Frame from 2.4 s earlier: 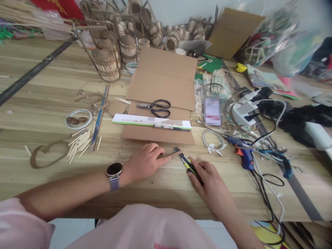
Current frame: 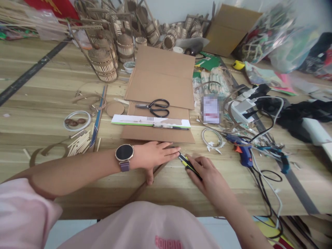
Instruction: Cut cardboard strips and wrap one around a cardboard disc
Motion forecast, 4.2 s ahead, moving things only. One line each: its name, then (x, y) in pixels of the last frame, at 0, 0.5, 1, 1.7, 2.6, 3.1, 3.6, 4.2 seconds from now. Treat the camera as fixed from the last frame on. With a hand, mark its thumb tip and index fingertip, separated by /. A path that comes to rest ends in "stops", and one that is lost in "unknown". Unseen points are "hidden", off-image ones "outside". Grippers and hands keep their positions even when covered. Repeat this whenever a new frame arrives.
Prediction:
black and yellow utility knife: (191, 168) (191, 168) (191, 168) (191, 167) (194, 164) (195, 162) (194, 167) (195, 168)
left hand: (148, 182)/(179, 156) (150, 182)/(179, 156) (150, 181)/(178, 155) (150, 182)/(178, 155) (150, 183)/(181, 158) (152, 181)/(180, 161) (156, 179)/(169, 173) (148, 177)/(150, 180)
right hand: (188, 170)/(185, 157) (188, 169)/(184, 156) (187, 169)/(184, 156) (188, 169)/(184, 157) (194, 166)/(186, 154) (194, 166)/(187, 154) (194, 170)/(187, 157) (196, 172)/(190, 158)

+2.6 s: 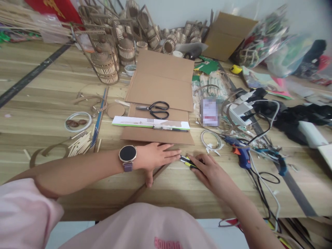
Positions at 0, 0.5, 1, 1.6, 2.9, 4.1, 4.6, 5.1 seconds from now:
black and yellow utility knife: (193, 165) (194, 164) (193, 168) (194, 169) (210, 174) (206, 174) (203, 173) (197, 173)
left hand: (150, 184)/(181, 160) (152, 182)/(179, 162) (156, 180)/(169, 174) (148, 178)/(150, 182) (151, 181)/(158, 178) (153, 182)/(148, 184) (145, 182)/(159, 179) (151, 177)/(160, 172)
right hand: (193, 168)/(185, 155) (193, 167)/(186, 156) (193, 172)/(187, 159) (195, 173)/(190, 159) (205, 176)/(206, 163) (209, 178)/(202, 167) (206, 180)/(200, 164) (199, 179)/(191, 164)

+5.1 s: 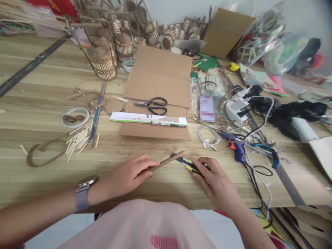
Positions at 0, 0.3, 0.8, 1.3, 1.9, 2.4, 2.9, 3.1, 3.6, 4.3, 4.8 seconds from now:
black and yellow utility knife: (194, 167) (186, 160) (185, 159) (183, 162) (183, 163) (181, 163) (182, 163) (182, 162) (181, 163) (181, 165) (179, 166)
left hand: (150, 170)/(159, 166) (157, 163)/(162, 159) (146, 169)/(152, 164) (144, 169)/(152, 163) (143, 169)/(152, 164) (145, 170)/(153, 166) (150, 169)/(178, 152) (148, 170)/(177, 151) (146, 173)/(177, 151) stops
right hand: (196, 172)/(189, 158) (187, 164)/(182, 152) (186, 164)/(181, 151) (183, 168)/(178, 154) (184, 168)/(178, 157) (182, 170)/(176, 157) (183, 167)/(175, 156) (182, 166)/(175, 155) (182, 167)/(176, 157) (182, 170)/(175, 160) (177, 169)/(174, 159)

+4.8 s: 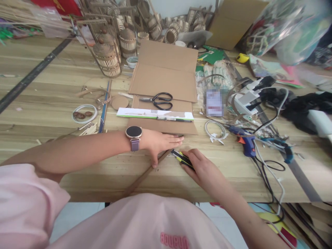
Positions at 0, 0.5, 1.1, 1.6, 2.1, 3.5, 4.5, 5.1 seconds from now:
black and yellow utility knife: (186, 160) (188, 161) (197, 166) (177, 162) (176, 158) stops
narrow cardboard strip: (156, 163) (152, 155) (161, 160) (144, 162) (150, 165) (149, 164) (146, 165) (145, 168)
left hand: (154, 168)/(182, 143) (161, 160)/(162, 142) (168, 172)/(160, 181) (162, 171)/(171, 149) (153, 175)/(170, 147) (150, 173)/(170, 144) (147, 173)/(166, 143) (152, 165)/(168, 141)
right hand: (184, 163)/(180, 153) (187, 166)/(186, 155) (193, 167)/(196, 157) (178, 165)/(173, 156) (177, 160)/(168, 154) (174, 163)/(166, 158) (175, 161)/(168, 155) (173, 161)/(167, 153)

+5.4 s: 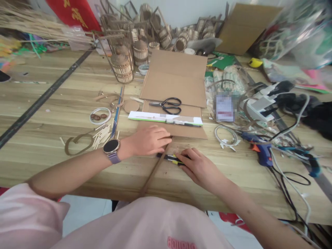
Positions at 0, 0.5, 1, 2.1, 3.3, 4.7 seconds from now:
black and yellow utility knife: (181, 161) (181, 160) (181, 161) (186, 144) (189, 154) (185, 164)
narrow cardboard strip: (158, 165) (158, 165) (158, 165) (167, 145) stops
black scissors: (168, 105) (171, 99) (174, 89) stops
long white and green package: (165, 119) (169, 112) (172, 100) stops
left hand: (162, 150)/(170, 139) (160, 122)/(171, 119) (169, 122)/(175, 114) (167, 156)/(179, 135) (163, 160)/(178, 136) (154, 177)/(174, 147)
right hand: (182, 164)/(174, 157) (184, 164)/(174, 158) (183, 163)/(173, 157) (185, 148)/(178, 140) (186, 157)/(180, 149) (180, 164)/(175, 157)

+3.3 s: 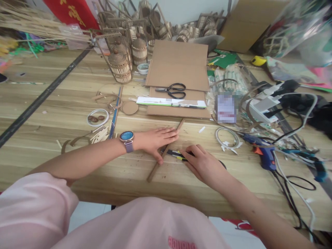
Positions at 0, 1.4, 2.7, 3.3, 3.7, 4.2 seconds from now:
black and yellow utility knife: (189, 158) (185, 168) (179, 178) (177, 183) (171, 189) (215, 163)
left hand: (162, 164)/(177, 138) (153, 181)/(173, 150) (163, 161)/(173, 153) (163, 161)/(172, 154) (163, 161)/(172, 154) (162, 158)/(167, 146)
right hand: (186, 160)/(179, 153) (180, 168)/(174, 160) (178, 180)/(170, 173) (177, 183)/(168, 176) (170, 187)/(163, 181) (213, 167)/(209, 153)

